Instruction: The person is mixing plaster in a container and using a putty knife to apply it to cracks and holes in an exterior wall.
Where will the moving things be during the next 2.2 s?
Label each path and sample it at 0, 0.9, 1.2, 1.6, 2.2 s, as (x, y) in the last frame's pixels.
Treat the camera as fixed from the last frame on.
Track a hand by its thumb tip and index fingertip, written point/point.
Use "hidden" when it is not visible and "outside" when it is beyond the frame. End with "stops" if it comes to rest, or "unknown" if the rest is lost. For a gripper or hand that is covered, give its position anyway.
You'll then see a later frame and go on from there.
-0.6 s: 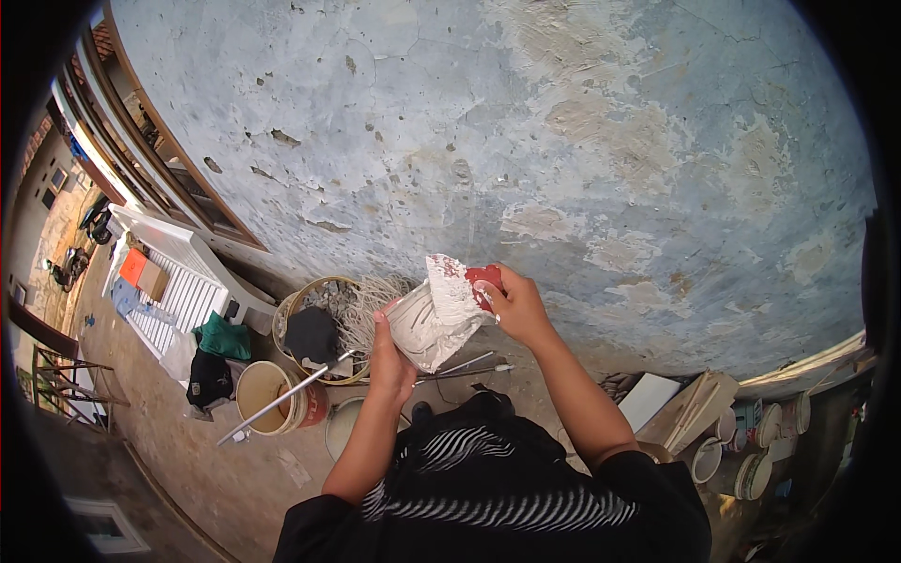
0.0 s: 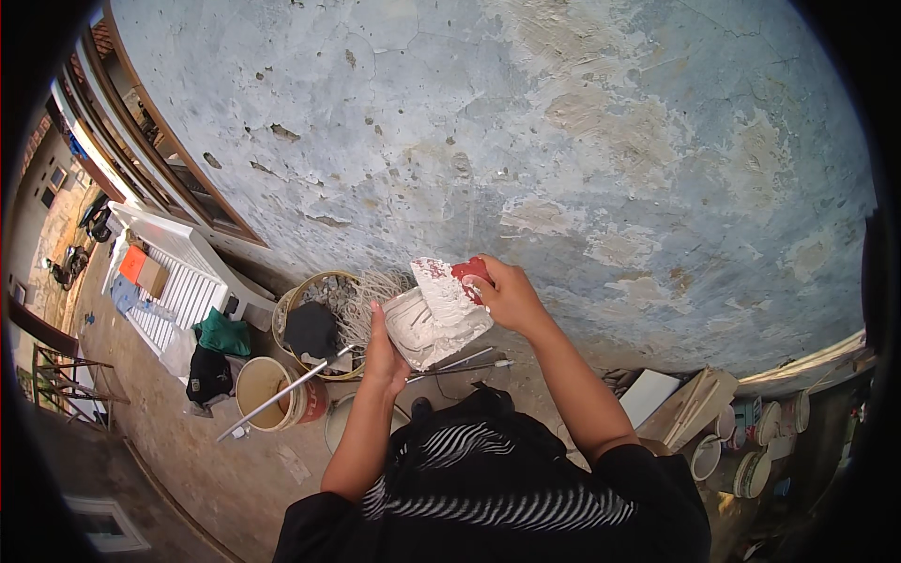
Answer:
red putty knife: (450, 286) (433, 293) (433, 296) (426, 297) (418, 305)
right hand: (469, 280)/(471, 267) (449, 286)/(453, 270) (450, 287)/(453, 275) (445, 289)/(448, 276) (433, 300)/(428, 292)

